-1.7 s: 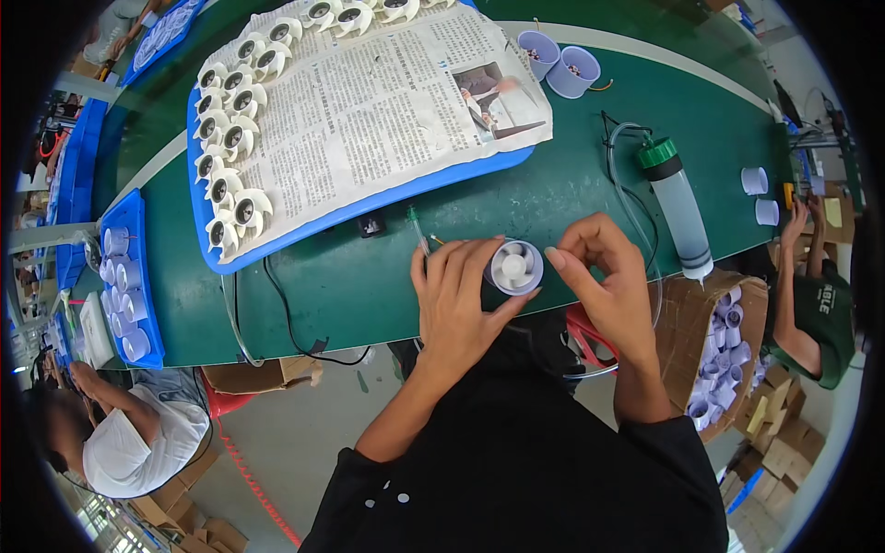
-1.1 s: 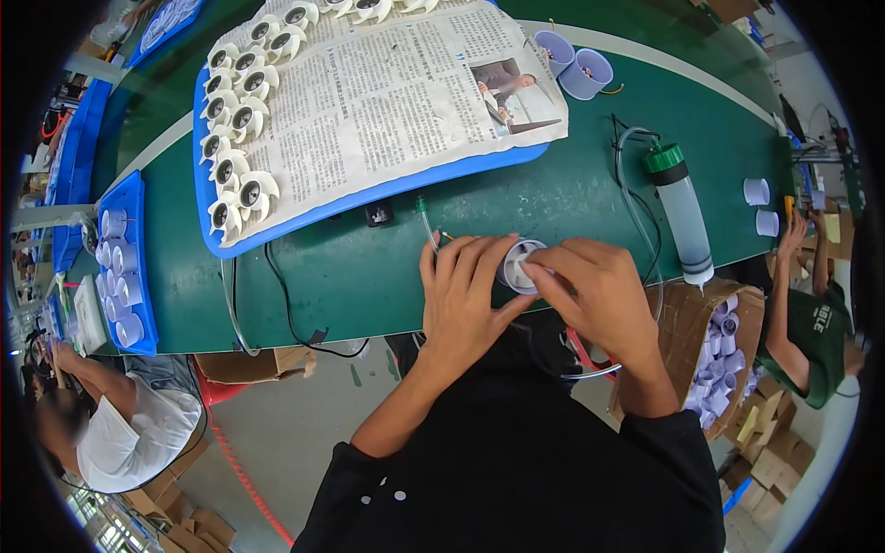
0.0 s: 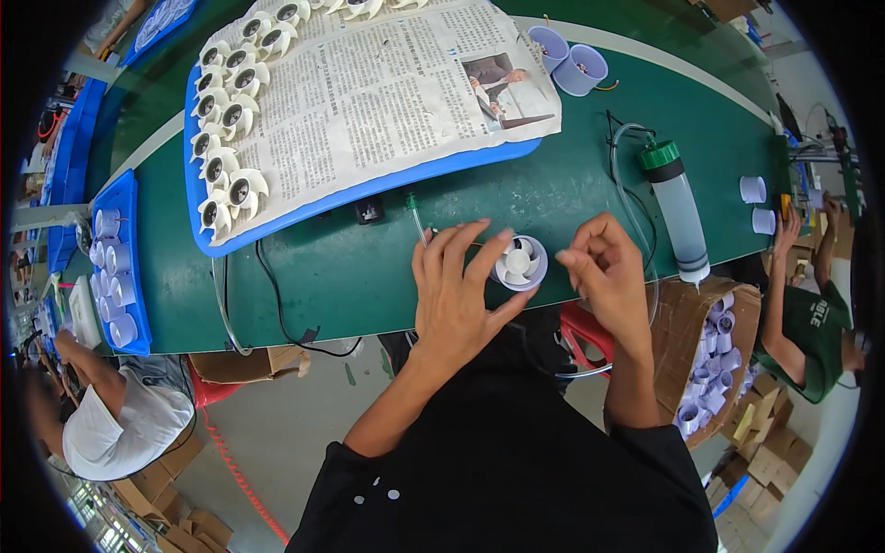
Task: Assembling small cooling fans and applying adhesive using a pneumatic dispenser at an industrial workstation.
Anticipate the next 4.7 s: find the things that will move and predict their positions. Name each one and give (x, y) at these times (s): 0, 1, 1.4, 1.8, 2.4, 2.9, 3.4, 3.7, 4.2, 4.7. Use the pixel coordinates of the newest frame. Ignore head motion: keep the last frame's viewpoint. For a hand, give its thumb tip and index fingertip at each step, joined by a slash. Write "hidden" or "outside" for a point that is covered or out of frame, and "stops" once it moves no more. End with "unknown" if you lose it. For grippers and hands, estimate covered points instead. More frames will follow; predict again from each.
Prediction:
lavender fan housing with white impeller: (520, 263) (498, 278) (186, 342) (119, 333) (107, 324) stops
left hand: (525, 288)/(510, 231) (529, 296)/(518, 271) (250, 304)/(205, 317) (135, 313)/(115, 330) (155, 324)/(138, 321) (379, 294)/(385, 289) (377, 281)/(384, 278) (380, 283)/(389, 276) (378, 282)/(388, 275) (386, 280)/(393, 273)
right hand: (557, 253)/(571, 252) (586, 208)/(593, 212) (587, 206)/(591, 209) (596, 205)/(605, 207) (541, 235)/(559, 235) (571, 234)/(573, 243) (772, 192)/(766, 225) (781, 212)/(762, 234) (753, 192)/(736, 196) (778, 220)/(786, 209)

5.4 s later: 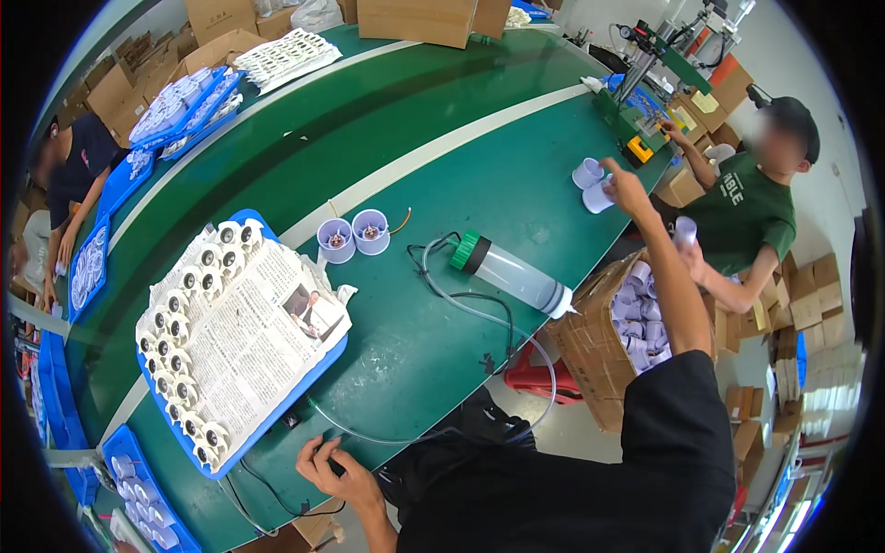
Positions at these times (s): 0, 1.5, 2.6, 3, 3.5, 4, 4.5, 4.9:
lavender fan housing: (597, 198) (362, 434) (348, 453) (352, 454) stops
lavender fan housing: (588, 173) (364, 388) (363, 393) (367, 393) (369, 389) (373, 385) (375, 382) (380, 378)
adhesive syringe with green cap: (512, 275) (538, 282) (440, 359) (449, 360) (430, 375) (439, 366) (455, 346) (434, 321)
left hand: (333, 453)/(335, 445) (435, 417)/(390, 394) stops
right hand: (606, 191)/(600, 165) (543, 302)/(545, 180) (525, 363)/(416, 251) (552, 364)/(421, 256) (515, 386)/(406, 290) (535, 385)/(411, 262) (566, 352)/(430, 242) (525, 285)/(428, 238)

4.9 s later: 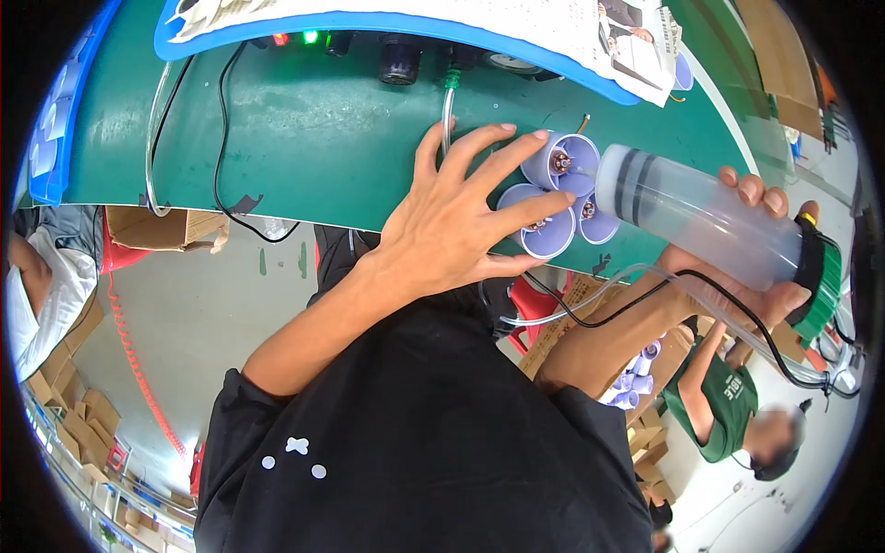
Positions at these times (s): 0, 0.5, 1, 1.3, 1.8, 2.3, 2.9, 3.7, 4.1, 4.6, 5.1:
lavender fan housing: (563, 163) (562, 162) (562, 161) (561, 161) (562, 162) (562, 161) (560, 163) (557, 160) (555, 161) (545, 154) (535, 148)
adhesive syringe with green cap: (714, 221) (712, 212) (713, 209) (713, 209) (711, 207) (712, 207) (719, 286) (715, 264) stops
left hand: (517, 255)/(561, 204) (519, 257)/(563, 204) (521, 257)/(565, 203) (520, 257)/(563, 203) (522, 258)/(565, 204) (522, 256)/(564, 203) (522, 259)/(573, 219) stops
right hand: (793, 322)/(799, 207) (795, 310)/(794, 205) (797, 308)/(799, 206) (797, 304)/(799, 201) (797, 296)/(797, 200) (795, 291)/(793, 187) (778, 382)/(805, 273) (778, 353)/(795, 251) (776, 359)/(798, 248) (777, 359)/(800, 248) (780, 347)/(796, 242)

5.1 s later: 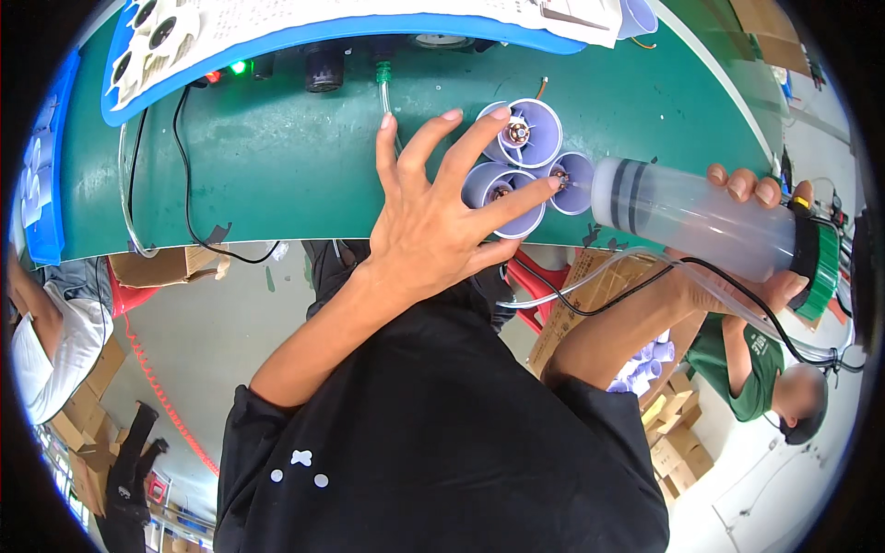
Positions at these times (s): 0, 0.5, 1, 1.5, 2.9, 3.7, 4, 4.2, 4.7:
lavender fan housing: (498, 203) (495, 204) (478, 213) (358, 154) (299, 200) (128, 221) (49, 230) (38, 226) hidden
lavender fan housing: (496, 122) (484, 117) (484, 117) (484, 117) (484, 117) (484, 117) (484, 117) (484, 117) (453, 114)
adhesive syringe with green cap: (712, 220) (755, 276) (675, 192) (682, 199) stops
white fan impeller: (169, 33) (169, 33) (169, 33) (169, 33) (227, 221) (113, 232) (45, 231) (36, 225) hidden
right hand: (796, 310)/(801, 186) (807, 361)/(833, 266) (647, 161)/(685, 148) (398, 36)/outside (318, 192)/(320, 175) (508, 155)/(511, 202) (494, 162)/(499, 209) (459, 177)/(472, 211) (447, 156)/(501, 92)

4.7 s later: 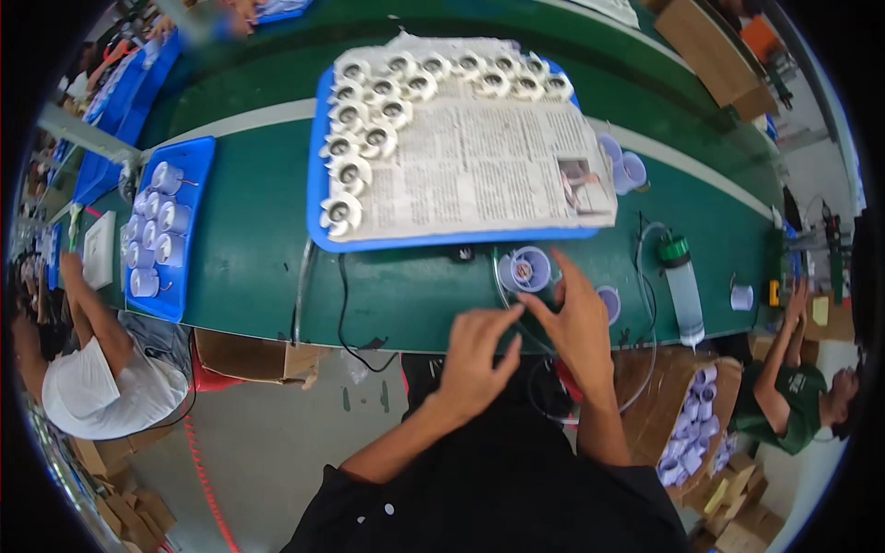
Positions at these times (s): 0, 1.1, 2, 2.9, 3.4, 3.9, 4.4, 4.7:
lavender fan housing: (526, 270) (472, 310) (460, 315) (455, 328) (258, 305) (146, 282) stops
lavender fan housing: (607, 306) (607, 306) (607, 306) (607, 306) (607, 306) (607, 306) (561, 307) (542, 311)
white fan impeller: (419, 86) (415, 96) (455, 319) (452, 327) (252, 308) (183, 292) (141, 280) (141, 280)
left hand: (510, 341)/(510, 310) (486, 325)/(462, 287) (472, 336)/(452, 280) (465, 348)/(447, 297) (289, 311)/(235, 289) (156, 286)/(131, 282) (541, 348)/(539, 283) (549, 337)/(549, 278)
right hand: (528, 299)/(555, 255) (430, 103)/(424, 98) (479, 308)/(482, 306) (484, 354)/(526, 367) (553, 317)/(559, 342) (550, 341)/(552, 359) (585, 293)/(582, 294) (581, 277)/(579, 274)

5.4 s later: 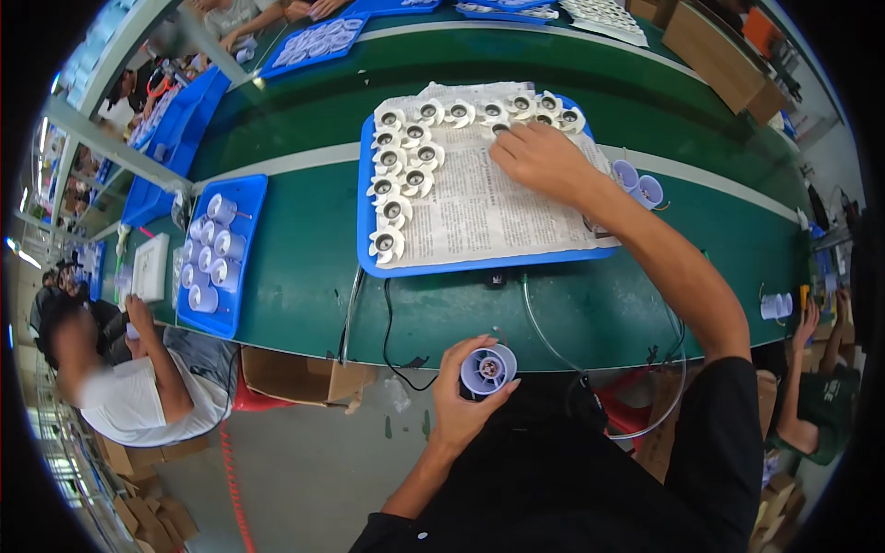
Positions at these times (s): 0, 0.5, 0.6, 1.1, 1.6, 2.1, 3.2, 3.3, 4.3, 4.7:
lavender fan housing: (488, 369) (480, 325) (481, 325) (489, 336) (441, 343) (193, 315) (295, 283) stops
white fan impeller: (499, 131) (520, 296) (500, 317) (484, 334) (438, 342) (189, 315) (316, 275) stops
bunch of lavender fan housings: (776, 306) (776, 306) (776, 306) (776, 306) (776, 306) (776, 306) (776, 306) (776, 306) (764, 299) (687, 284)
left hand: (513, 381)/(485, 340) (506, 339)/(478, 294) (506, 342)/(485, 295) (512, 351)/(494, 308) (481, 353)/(454, 335) (199, 298)/(183, 307) (592, 326)/(684, 402) (607, 326)/(694, 406) (503, 324)/(511, 348) (549, 352)/(538, 340)
right hand: (512, 161)/(508, 155) (542, 298)/(542, 288) (527, 312)/(526, 308) (513, 338)/(518, 337) (589, 304)/(590, 335) (604, 294)/(602, 314) (589, 307)/(593, 322) (590, 308)/(595, 324) (765, 289)/(772, 292) (701, 303)/(700, 284)

